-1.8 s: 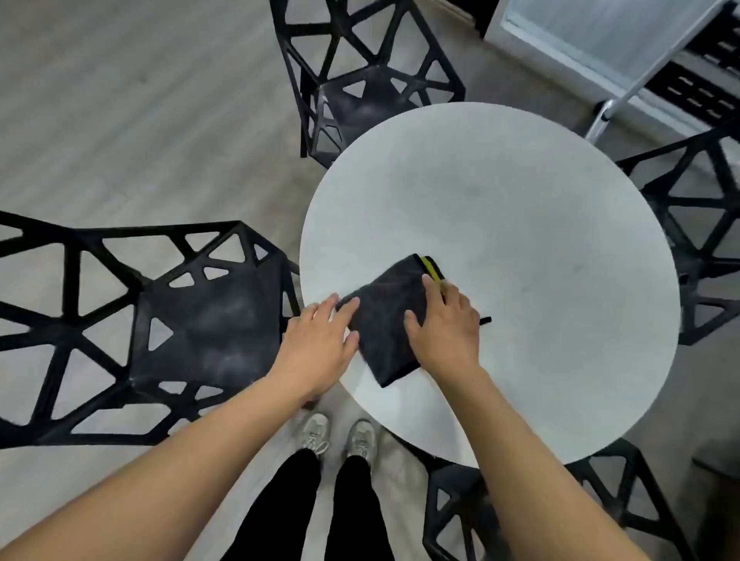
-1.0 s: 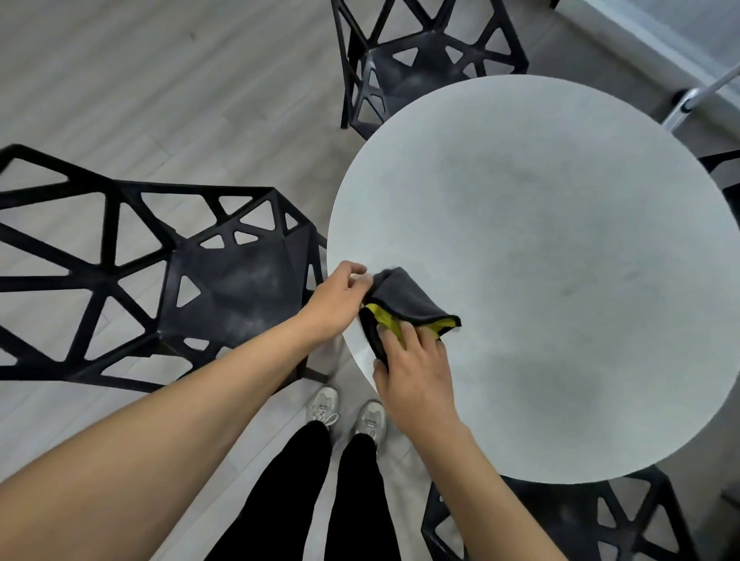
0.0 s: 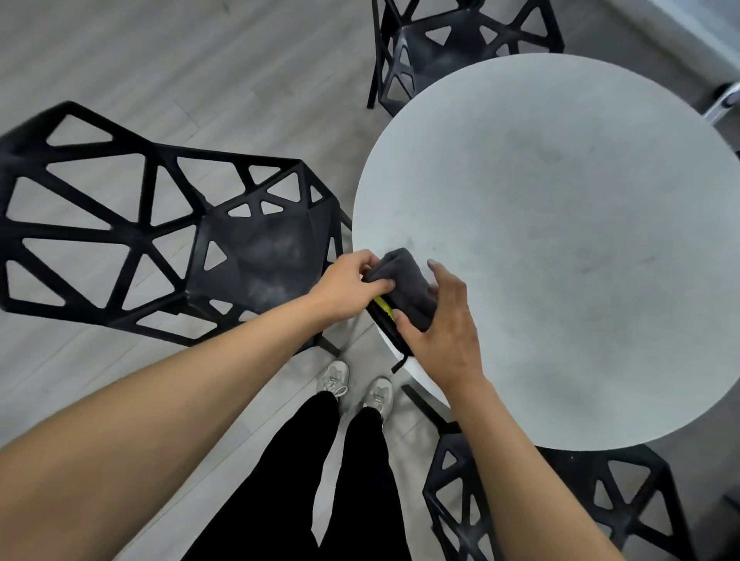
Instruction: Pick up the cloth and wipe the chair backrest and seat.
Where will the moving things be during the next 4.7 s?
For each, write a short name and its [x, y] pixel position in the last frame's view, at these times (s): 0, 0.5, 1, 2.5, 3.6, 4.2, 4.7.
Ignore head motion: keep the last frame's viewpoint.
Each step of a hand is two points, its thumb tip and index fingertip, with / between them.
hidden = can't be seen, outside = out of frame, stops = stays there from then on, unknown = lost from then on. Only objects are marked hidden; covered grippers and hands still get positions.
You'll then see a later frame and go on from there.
dark gray cloth with yellow trim: [404, 295] [254, 311] [197, 297] [199, 301] outside outside outside
black geometric lattice chair: [197, 249] [197, 249] [191, 251] [179, 254] [164, 250] stops
left hand: [392, 283]/[385, 278] [250, 301]/[253, 300] [152, 344]/[140, 353] [123, 355]/[126, 344] outside outside outside
right hand: [399, 313]/[429, 265] [263, 337]/[240, 274] [205, 312]/[200, 270] [203, 307]/[199, 279] outside outside [26, 126]/outside

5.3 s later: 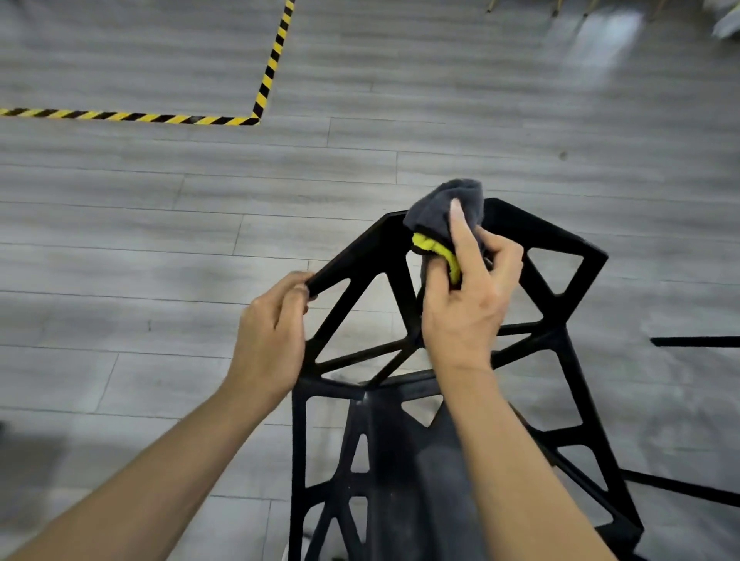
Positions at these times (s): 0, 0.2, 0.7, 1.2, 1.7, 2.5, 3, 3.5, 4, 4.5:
dark gray cloth with yellow trim: [442, 222] [368, 245] [350, 273] [384, 261] [308, 328] [318, 369] [326, 341] [324, 355] [332, 394] [391, 353]
left hand: [298, 284]/[334, 283] [286, 294]/[323, 295] [280, 293]/[319, 275] [261, 282]/[315, 263] [247, 274]/[322, 280] [291, 297]/[319, 274] [290, 291]/[318, 281] [288, 294]/[316, 278] [287, 299]/[312, 273] [341, 259]/[356, 249]
right hand: [444, 257]/[460, 211] [369, 283]/[381, 238] [353, 310]/[364, 267] [392, 284]/[408, 245] [324, 351]/[319, 324] [322, 384]/[314, 365] [333, 358]/[337, 333] [325, 375]/[324, 352] [338, 411]/[334, 383] [402, 365]/[405, 339]

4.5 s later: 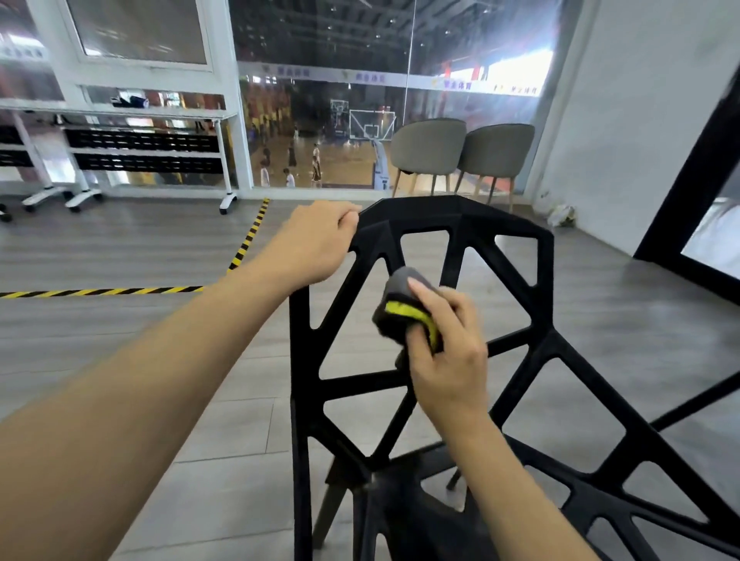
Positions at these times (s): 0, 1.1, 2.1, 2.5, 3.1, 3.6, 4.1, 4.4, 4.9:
dark gray cloth with yellow trim: [405, 308] [417, 354] [393, 379] [408, 371] [438, 302] [447, 196] [543, 241] [514, 263] [518, 272]
left hand: [350, 212]/[358, 224] [352, 216]/[349, 243] [352, 213]/[358, 225] [354, 213]/[356, 225] [419, 208]/[424, 183] [410, 214]/[408, 217] [412, 209]/[416, 192] stops
right hand: [418, 322]/[416, 283] [416, 383]/[406, 353] [384, 397]/[393, 367] [399, 384]/[408, 358] [443, 321]/[444, 288] [444, 218]/[444, 185] [525, 257]/[543, 225] [515, 285]/[512, 253] [510, 294]/[514, 259]

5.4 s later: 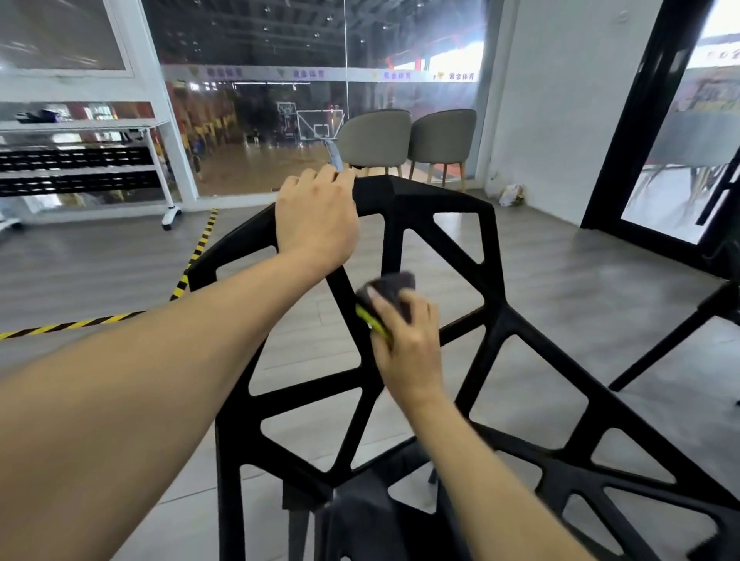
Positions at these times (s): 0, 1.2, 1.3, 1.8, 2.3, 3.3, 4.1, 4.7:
dark gray cloth with yellow trim: [384, 301] [419, 327] [464, 266] [496, 299] [488, 231] [386, 217] [334, 251] [381, 319]
left hand: [337, 189]/[341, 173] [341, 185]/[343, 168] [340, 187]/[342, 167] [340, 189]/[339, 178] [339, 191]/[341, 174] [325, 187]/[343, 171] [231, 232]/[243, 230] [231, 230]/[244, 220]
right hand: [383, 325]/[376, 287] [419, 346]/[418, 310] [461, 288]/[467, 250] [489, 323]/[474, 299] [486, 262]/[484, 223] [375, 258]/[362, 221] [327, 286]/[307, 247] [386, 361]/[369, 331]

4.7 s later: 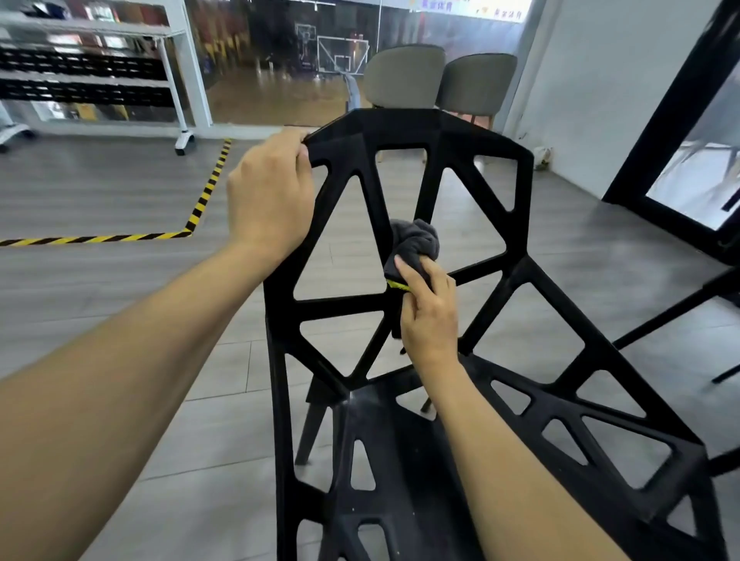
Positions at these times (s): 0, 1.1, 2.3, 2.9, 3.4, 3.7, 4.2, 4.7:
dark gray cloth with yellow trim: [412, 252] [402, 296] [332, 438] [459, 377] [409, 435] [414, 399] [532, 255] [472, 336]
left hand: [294, 144]/[302, 138] [291, 142]/[302, 140] [295, 149]/[303, 134] [419, 374]/[411, 381] [410, 407]/[415, 415] [402, 370]/[406, 406] [357, 328]/[345, 305] [348, 310]/[356, 306]
right hand: [412, 290]/[399, 262] [389, 314]/[394, 280] [359, 404]/[341, 383] [488, 334]/[472, 314] [439, 450]/[425, 411] [416, 415]/[414, 376] [524, 281]/[544, 252] [469, 356]/[475, 337]

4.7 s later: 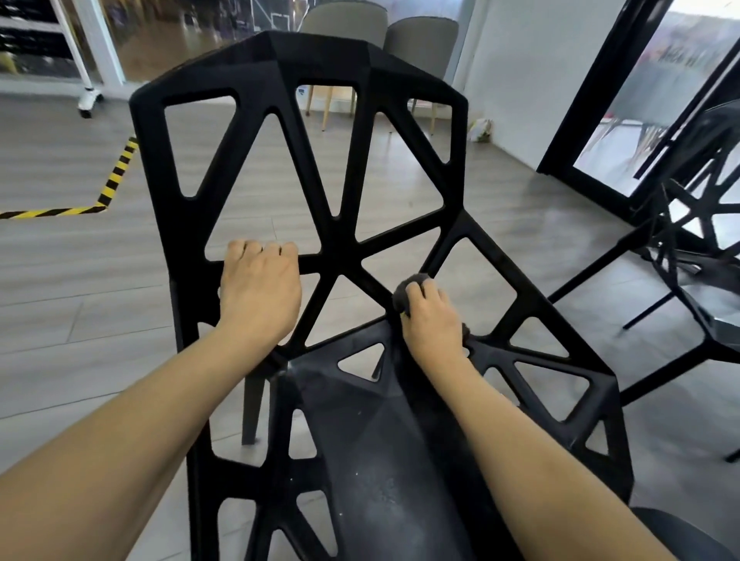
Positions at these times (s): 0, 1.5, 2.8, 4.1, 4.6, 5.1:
dark gray cloth with yellow trim: [412, 296] [301, 398] [312, 404] [338, 461] [356, 488] [501, 455]
left hand: [275, 271]/[285, 268] [269, 267]/[284, 262] [220, 374]/[207, 313] [247, 406]/[244, 360] [244, 405]/[242, 366] [244, 407]/[241, 371]
right hand: [410, 316]/[414, 297] [308, 397]/[302, 390] [323, 436]/[313, 400] [345, 527]/[335, 464] [368, 548]/[359, 486] [499, 507]/[495, 452]

